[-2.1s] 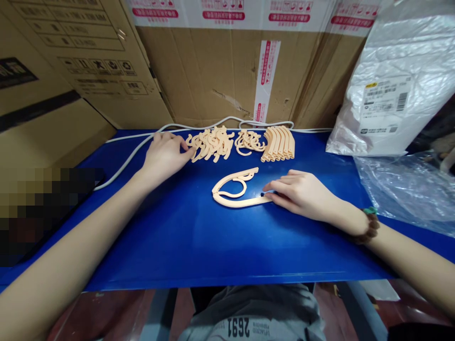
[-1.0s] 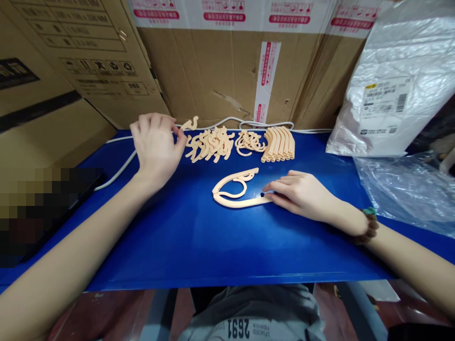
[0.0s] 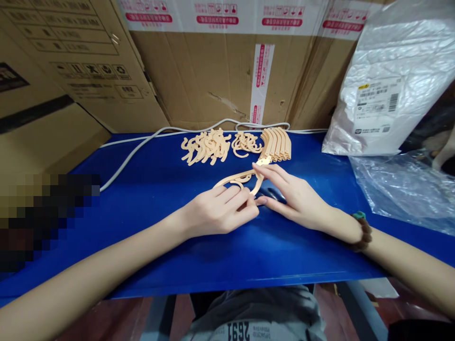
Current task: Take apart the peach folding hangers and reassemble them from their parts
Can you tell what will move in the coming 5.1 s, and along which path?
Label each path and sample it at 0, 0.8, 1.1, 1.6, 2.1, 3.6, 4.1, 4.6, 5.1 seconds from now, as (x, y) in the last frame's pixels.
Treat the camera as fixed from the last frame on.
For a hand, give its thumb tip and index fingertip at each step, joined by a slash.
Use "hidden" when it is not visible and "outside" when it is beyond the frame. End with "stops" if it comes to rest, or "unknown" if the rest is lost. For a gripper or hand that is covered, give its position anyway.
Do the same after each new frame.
small peach hanger end clip: (262, 165) (273, 163) (271, 170) (268, 172) (271, 172) (267, 185) (267, 185) (265, 189) (264, 187)
left hand: (251, 205)/(245, 205) (242, 196)/(240, 179) (238, 192)/(238, 179) (239, 189)/(239, 176) (248, 208)/(247, 201) (248, 193)/(248, 191) (249, 193)/(247, 192) (248, 194)/(248, 192) (248, 193)/(251, 190)
right hand: (260, 200)/(250, 166) (276, 172)/(270, 165) (274, 175)/(264, 164) (274, 176)/(261, 166) (276, 178)/(263, 164) (260, 188)/(256, 192) (260, 187)/(260, 197) (262, 190)/(262, 187) (263, 191)/(263, 185)

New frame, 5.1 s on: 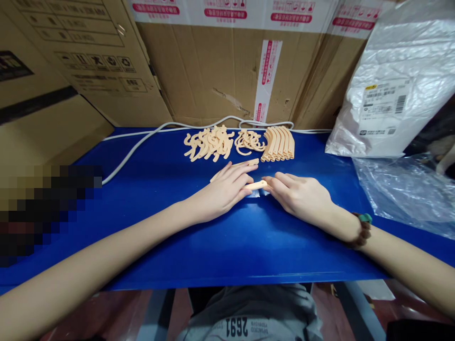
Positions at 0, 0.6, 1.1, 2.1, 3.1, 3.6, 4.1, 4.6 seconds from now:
peach folding hanger: (247, 181) (247, 180) (248, 182) (249, 184) (249, 186) (248, 186) (248, 186) (241, 196)
small peach hanger end clip: (267, 186) (269, 184) (267, 187) (267, 193) (273, 195) (275, 198) (275, 199) (283, 217)
left hand: (251, 191)/(254, 188) (251, 192)/(251, 190) (251, 192)/(251, 191) (252, 195)/(255, 193) (252, 197)/(251, 197) (252, 199)/(253, 199) (252, 200)/(250, 200) (244, 190)/(248, 176)
right hand: (266, 189)/(266, 183) (265, 187)/(263, 188) (267, 190)/(268, 184) (268, 193)/(269, 186) (266, 196)/(266, 191) (267, 199)/(265, 191) (266, 202)/(266, 195) (269, 242)/(264, 211)

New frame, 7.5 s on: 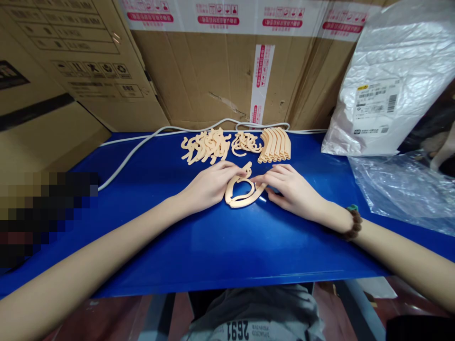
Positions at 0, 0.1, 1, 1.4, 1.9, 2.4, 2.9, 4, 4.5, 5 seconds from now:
peach folding hanger: (242, 189) (246, 192) (247, 196) (247, 193) (206, 181) (202, 172) (202, 168) stops
small peach hanger end clip: (244, 196) (247, 201) (235, 197) (233, 197) hidden hidden hidden hidden hidden hidden
left hand: (230, 181)/(246, 177) (231, 184)/(247, 179) (244, 207)/(253, 173) (245, 209)/(253, 177) (205, 190)/(210, 169) (199, 179)/(203, 166) (201, 173)/(205, 165) (244, 195)/(251, 179) stops
right hand: (268, 189)/(251, 183) (267, 187)/(252, 183) (258, 214)/(244, 183) (256, 212)/(249, 180) (258, 205)/(250, 182) (258, 206)/(250, 184) (259, 205)/(250, 185) (268, 182)/(269, 179) (287, 144)/(289, 144) (280, 130)/(292, 128)

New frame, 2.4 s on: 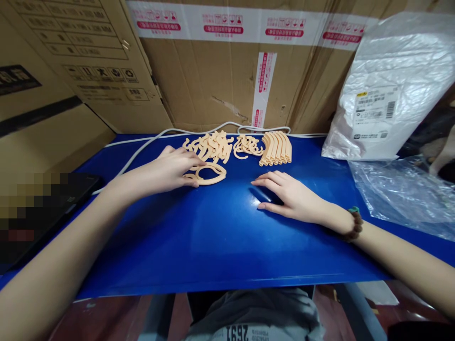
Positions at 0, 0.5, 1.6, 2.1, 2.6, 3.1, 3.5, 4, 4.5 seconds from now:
curved peach hanger arm: hidden hidden hidden (288, 148) (288, 148) (288, 148) (288, 147) (292, 145) (263, 167)
curved peach hanger arm: hidden hidden hidden (284, 148) (284, 148) (284, 148) (284, 147) (288, 146) (262, 162)
left hand: (201, 181)/(206, 168) (204, 175)/(207, 167) (246, 197)/(252, 182) stops
right hand: (259, 208)/(252, 186) (260, 207)/(251, 188) (269, 185)/(270, 182) (288, 147)/(290, 148) (281, 134)/(292, 132) (283, 138)/(288, 134) (287, 137)/(290, 132) (288, 136)/(291, 133) (271, 172)/(264, 167)

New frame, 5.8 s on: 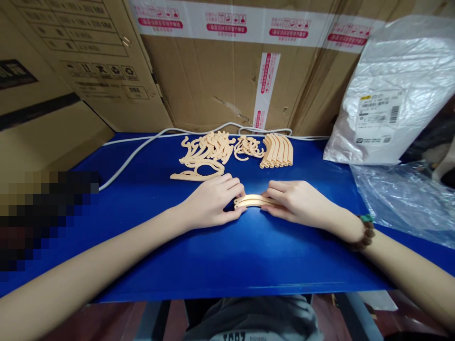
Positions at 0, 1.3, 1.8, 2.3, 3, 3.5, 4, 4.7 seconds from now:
curved peach hanger arm: (257, 204) (265, 206) (267, 207) (270, 210) (264, 172) (225, 185) (238, 198) (241, 195)
curved peach hanger arm: (257, 197) (263, 199) stops
peach hanger hook: hidden (250, 137) (259, 140) (265, 167) (269, 165) (268, 168) (267, 168) (272, 166)
left hand: (246, 207)/(242, 201) (248, 211)/(242, 201) (253, 211)/(246, 204) (253, 209)/(247, 209) (236, 166)/(236, 164) (231, 158)/(237, 168) (250, 204)/(242, 200) (250, 195)/(246, 197)
right hand: (264, 209)/(267, 203) (251, 140)/(251, 142) (257, 143)/(258, 147) (262, 178)/(264, 180) (266, 178)/(269, 175) (264, 180)/(267, 177) (264, 180)/(266, 176) (267, 177)/(272, 173)

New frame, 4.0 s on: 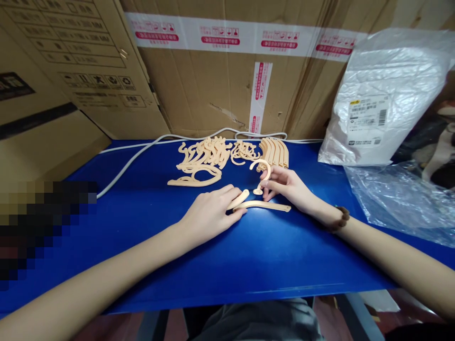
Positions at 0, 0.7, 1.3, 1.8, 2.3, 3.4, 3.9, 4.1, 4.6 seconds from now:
curved peach hanger arm: (235, 202) (238, 199) (239, 197) (241, 200) (242, 201) (244, 200) (228, 200) (226, 201) (223, 208)
curved peach hanger arm: (262, 204) (262, 204) (262, 204) (262, 204) (262, 204) (262, 204) (253, 205) (254, 204) (255, 196)
peach hanger hook: (263, 172) (268, 170) (265, 171) (264, 174) (264, 176) (264, 176) (243, 165) (241, 165) (238, 169)
left hand: (247, 208)/(239, 204) (246, 199)/(243, 201) (245, 199)/(248, 197) (247, 202)/(250, 196) (247, 202)/(248, 192) (248, 201)/(246, 191) (245, 192)/(245, 190) (245, 186)/(242, 191) (242, 189)/(243, 188)
right hand: (260, 184)/(262, 179) (263, 181)/(268, 177) (264, 182)/(259, 160) (262, 186)/(257, 163) (261, 188)/(256, 164) (263, 186)/(255, 160) (255, 200)/(250, 186) (254, 207)/(251, 196) (257, 195)/(257, 197)

